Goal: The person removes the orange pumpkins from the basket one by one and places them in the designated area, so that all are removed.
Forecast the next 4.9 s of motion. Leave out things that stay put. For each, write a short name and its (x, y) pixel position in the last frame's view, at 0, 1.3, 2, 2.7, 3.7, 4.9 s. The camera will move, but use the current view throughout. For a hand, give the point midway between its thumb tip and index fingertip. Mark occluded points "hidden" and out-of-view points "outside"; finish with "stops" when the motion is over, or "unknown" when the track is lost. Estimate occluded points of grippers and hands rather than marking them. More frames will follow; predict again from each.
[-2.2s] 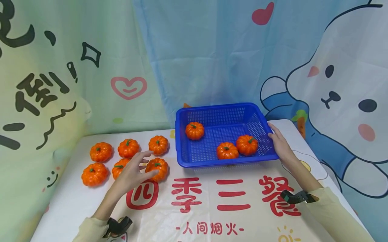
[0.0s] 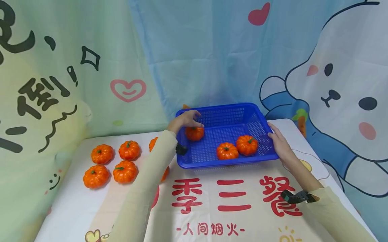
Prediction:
small orange pumpkin: (195, 132) (203, 132) (207, 126) (142, 138) (97, 180) (84, 202)
left hand: (207, 121) (213, 129) (214, 124) (152, 135) (108, 175) (92, 195)

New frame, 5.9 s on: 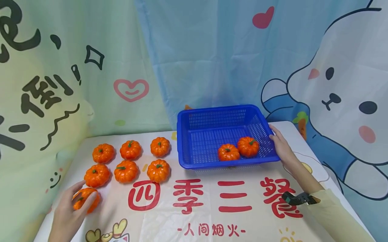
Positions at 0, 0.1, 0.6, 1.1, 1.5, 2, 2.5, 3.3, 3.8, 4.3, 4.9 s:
left hand: (99, 185) (105, 185) (129, 186) (151, 191) (174, 195) (195, 199) (208, 182) (231, 132) (235, 142) (235, 151) (237, 151)

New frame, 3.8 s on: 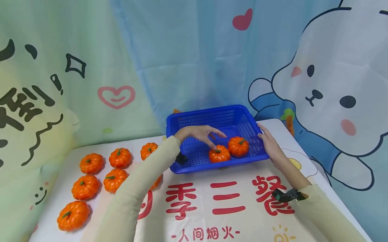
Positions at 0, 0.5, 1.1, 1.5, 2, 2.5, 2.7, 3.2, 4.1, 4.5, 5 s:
small orange pumpkin: (219, 155) (220, 155) (221, 154) (220, 145) (202, 141) (168, 160) (156, 167) (124, 183) (110, 205) stops
left hand: (225, 142) (226, 151) (227, 152) (227, 141) (205, 137) (173, 155) (161, 161) (130, 178) (118, 198) stops

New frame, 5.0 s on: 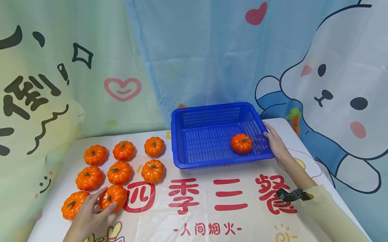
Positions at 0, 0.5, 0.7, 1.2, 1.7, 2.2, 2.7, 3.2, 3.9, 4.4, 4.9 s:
left hand: (121, 192) (109, 187) (121, 188) (138, 191) (144, 192) (159, 193) (168, 187) (207, 136) (222, 112) (243, 135) (245, 140)

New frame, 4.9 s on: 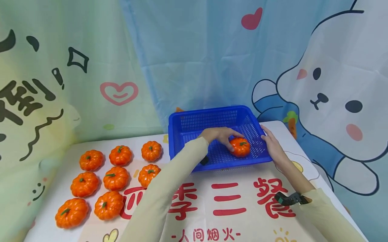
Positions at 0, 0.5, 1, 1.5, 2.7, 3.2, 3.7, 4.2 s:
small orange pumpkin: (240, 147) (240, 148) (239, 146) (230, 136) (185, 166) (160, 200) (148, 202) (148, 202)
left hand: (243, 143) (243, 144) (242, 142) (232, 133) (187, 164) (163, 197) (153, 199) (154, 199)

